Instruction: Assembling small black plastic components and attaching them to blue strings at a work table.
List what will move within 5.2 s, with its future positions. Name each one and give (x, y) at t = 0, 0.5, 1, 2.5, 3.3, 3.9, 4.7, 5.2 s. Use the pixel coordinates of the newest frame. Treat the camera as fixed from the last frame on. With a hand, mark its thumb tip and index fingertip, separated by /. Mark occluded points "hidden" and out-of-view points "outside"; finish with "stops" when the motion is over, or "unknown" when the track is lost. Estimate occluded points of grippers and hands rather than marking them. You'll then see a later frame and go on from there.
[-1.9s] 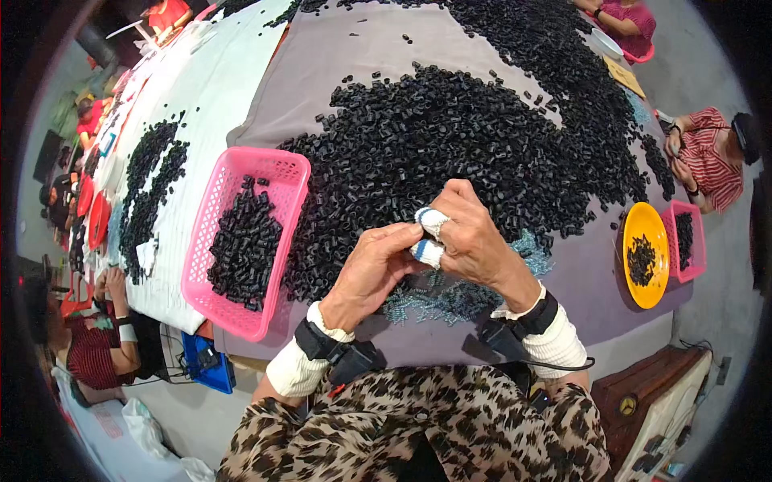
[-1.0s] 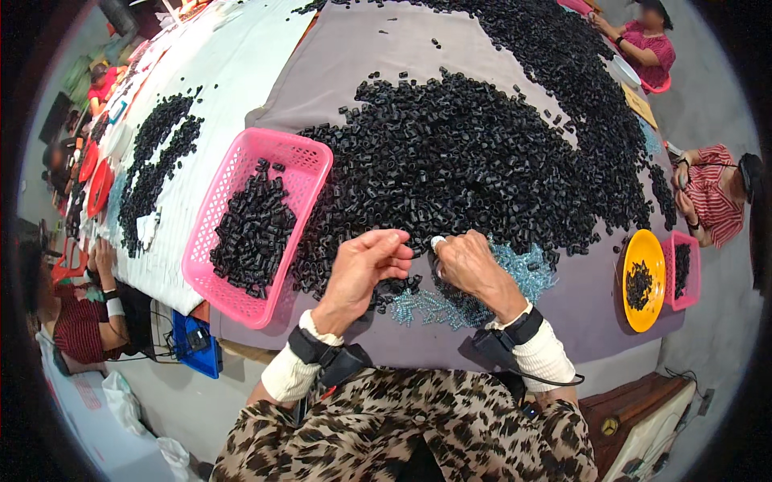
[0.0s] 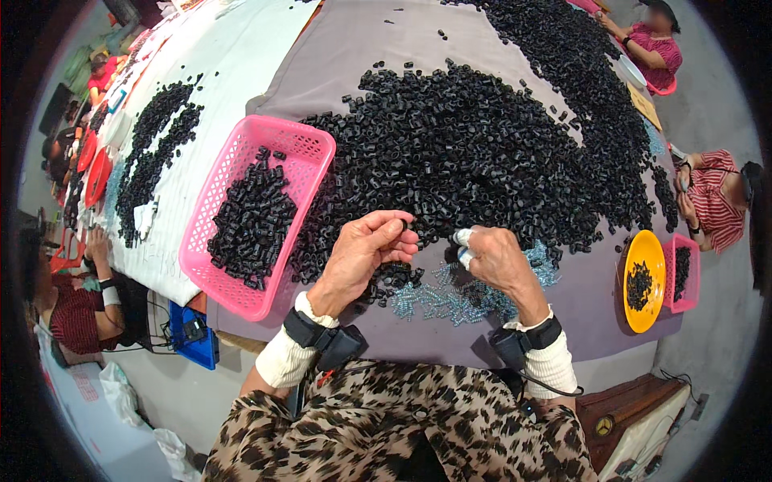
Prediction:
small black plastic component: (410, 221) (403, 226) (416, 238) (399, 206) (440, 223) (455, 219) (466, 222) (469, 221)
small black plastic insert: hidden hidden hidden (448, 232) (458, 223) (471, 220) (480, 213) (480, 213)
left hand: (397, 219)/(410, 219) (394, 222)/(405, 220) (409, 240)/(416, 229) (397, 212)/(405, 196) (442, 230)/(446, 216) (457, 226)/(460, 213) (464, 232)/(470, 214) (462, 232)/(468, 215)
right hand: (464, 250)/(462, 244) (465, 251)/(465, 244) (452, 253)/(455, 245) (453, 246)/(450, 231) (467, 243)/(460, 226) (486, 247)/(479, 227) (477, 233)/(485, 214) (490, 243)/(489, 218)

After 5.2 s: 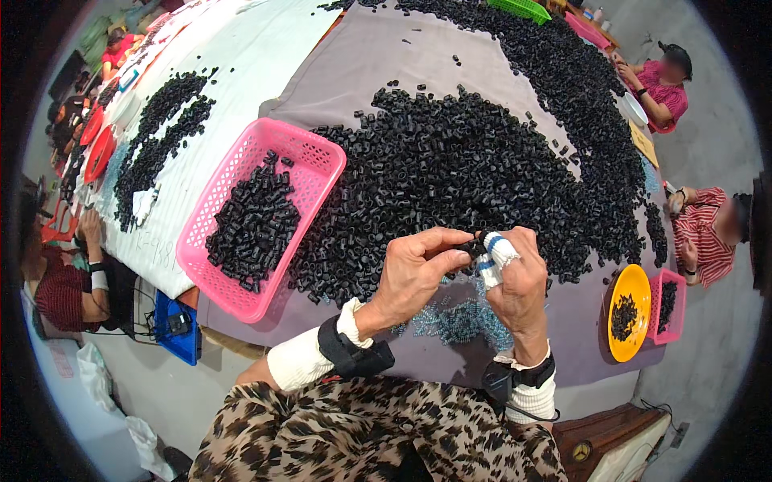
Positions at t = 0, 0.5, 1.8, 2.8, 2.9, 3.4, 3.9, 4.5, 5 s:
small black plastic component: (468, 246) (466, 251) (465, 247) (465, 243) (461, 244) (452, 248) (446, 256) hidden hidden
left hand: (460, 255)/(467, 239) (459, 261)/(466, 244) (458, 254)/(468, 232) (455, 241)/(463, 237) (448, 236)/(459, 240) (441, 240)/(458, 252) (438, 248)/(450, 258) (330, 216)/(351, 215) (437, 259)/(443, 262)
right hand: (485, 268)/(487, 244) (482, 262)/(485, 243) (476, 267)/(482, 249) (466, 258)/(472, 250) (463, 258)/(472, 249) (453, 261)/(466, 256) (443, 264)/(454, 254) (457, 279)/(456, 277) (450, 274)/(453, 265)

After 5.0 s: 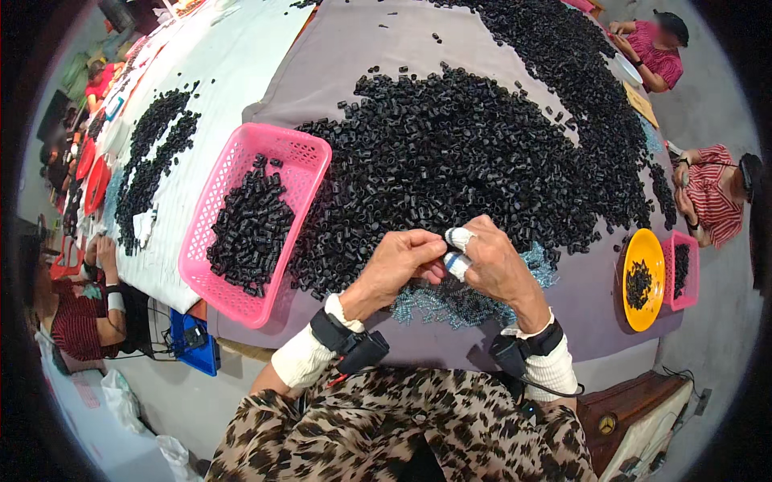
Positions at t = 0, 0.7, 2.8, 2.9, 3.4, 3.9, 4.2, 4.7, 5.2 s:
small black plastic component: hidden (411, 234) (432, 232) (432, 232) (409, 228) (440, 241) (436, 237) (438, 236) (445, 235)
left hand: (439, 243)/(446, 245) (400, 236)/(408, 225) (424, 239)/(427, 225) (423, 239)/(427, 224) (406, 232)/(408, 219) (435, 245)/(438, 235) (440, 245)/(439, 232) (443, 244)/(441, 228) (448, 242)/(446, 227)
right hand: (454, 257)/(455, 248) (463, 260)/(462, 255) (441, 228)/(445, 222) (441, 227)/(445, 221) (445, 255)/(445, 250) (459, 260)/(457, 245) (457, 261)/(456, 245) (455, 253)/(457, 234) (470, 256)/(464, 237)

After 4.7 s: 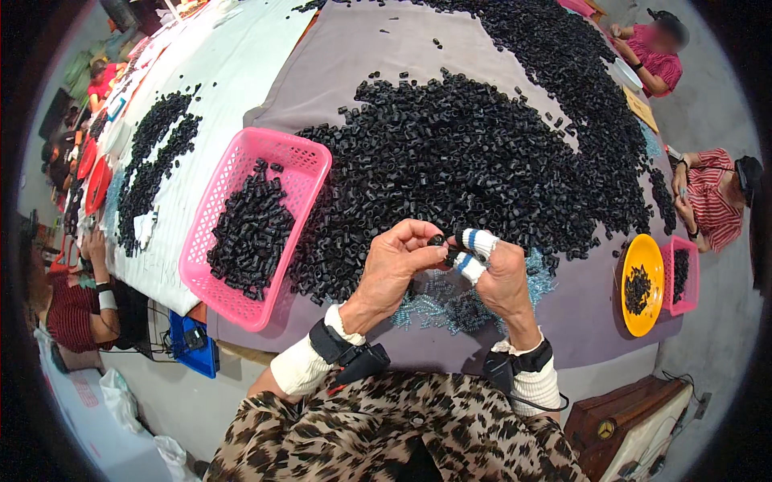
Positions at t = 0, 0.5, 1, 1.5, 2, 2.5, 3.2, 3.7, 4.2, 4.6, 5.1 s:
small black plastic component: (435, 241) (442, 240) (448, 242) (462, 240) (462, 241) (463, 237) (462, 241) (463, 236) (459, 236) (460, 237) (456, 231)
small black plastic insert: (457, 240) (460, 242) (459, 243) (476, 234) hidden hidden hidden hidden hidden hidden hidden
left hand: (440, 249)/(438, 233) (445, 248)/(443, 232) (452, 249)/(450, 234) (460, 251)/(464, 229) (457, 252)/(463, 229) (458, 248)/(462, 226) (452, 249)/(461, 225) (452, 246)/(459, 222) (450, 242)/(458, 221) (451, 239)/(460, 231) (446, 226)/(460, 234)
right hand: (452, 258)/(454, 240) (467, 261)/(461, 242) (479, 269)/(476, 259) (476, 254)/(483, 234) (474, 261)/(481, 246) (477, 256)/(478, 236) (473, 261)/(478, 244) (473, 258)/(476, 239) (477, 254)/(479, 245) (469, 258)/(476, 249) (457, 246)/(474, 235)

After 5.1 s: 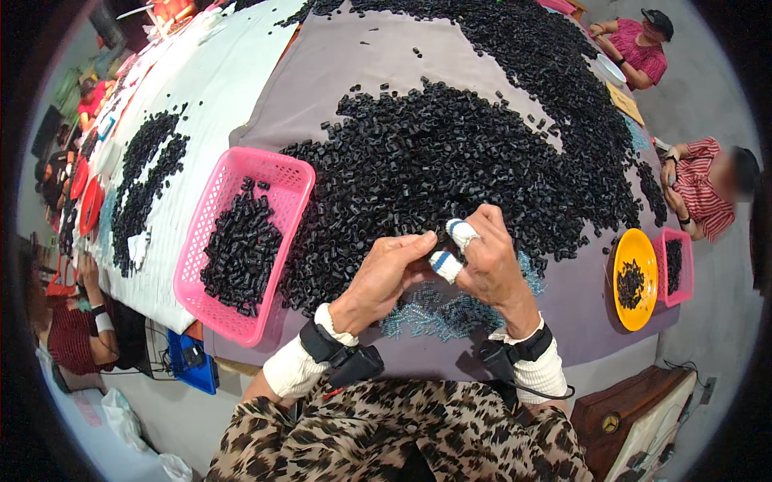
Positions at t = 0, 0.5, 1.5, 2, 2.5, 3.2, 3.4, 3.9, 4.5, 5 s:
small black plastic component: (439, 241) (440, 249) (433, 243) (371, 226) hidden hidden hidden hidden hidden hidden
left hand: (428, 236)/(443, 244) (428, 241)/(447, 249) (409, 219)/(432, 244) (353, 221)/(376, 223) (313, 238)/(335, 231) (385, 256)/(391, 255) (390, 259)/(396, 258) (405, 265)/(408, 259) (381, 239)/(388, 234) (385, 241)/(398, 237)
right hand: (441, 255)/(456, 244) (442, 260)/(455, 250) (438, 256)/(451, 251) (444, 244)/(450, 232) (454, 265)/(449, 257) (438, 270)/(440, 267) (434, 266)/(438, 265) (436, 267)/(442, 262) (443, 273)/(443, 266) (428, 274)/(425, 266)

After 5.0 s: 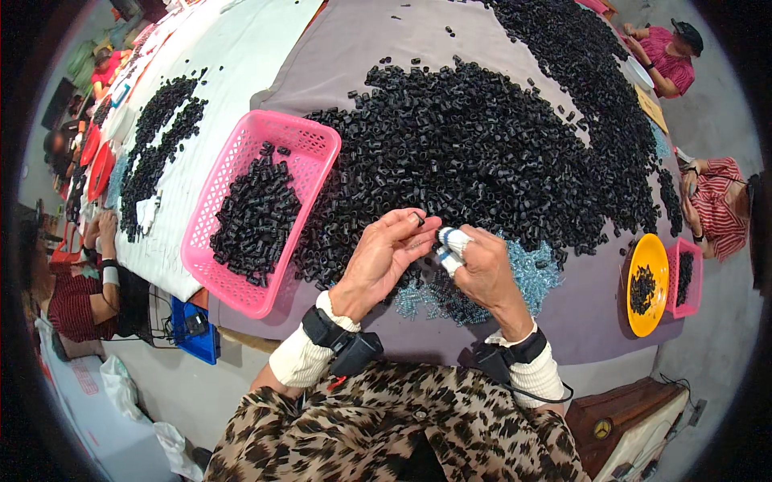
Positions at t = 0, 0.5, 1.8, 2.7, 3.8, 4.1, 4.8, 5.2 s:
small black plastic component: (419, 219) (427, 220) (405, 220) (431, 234) (450, 221) (422, 203) (427, 224) (455, 224)
left hand: (411, 215)/(424, 213) (422, 217)/(434, 214) (402, 221)/(408, 212) (418, 231)/(424, 226) (446, 226)/(451, 211) (422, 212)/(428, 197) (425, 229)/(430, 217) (457, 232)/(460, 219)
right hand: (452, 255)/(450, 246) (442, 259)/(443, 251) (460, 263)/(462, 259) (469, 244)/(466, 240) (468, 240)/(465, 222) (467, 247)/(465, 237) (462, 245)/(460, 232) (480, 247)/(483, 230)

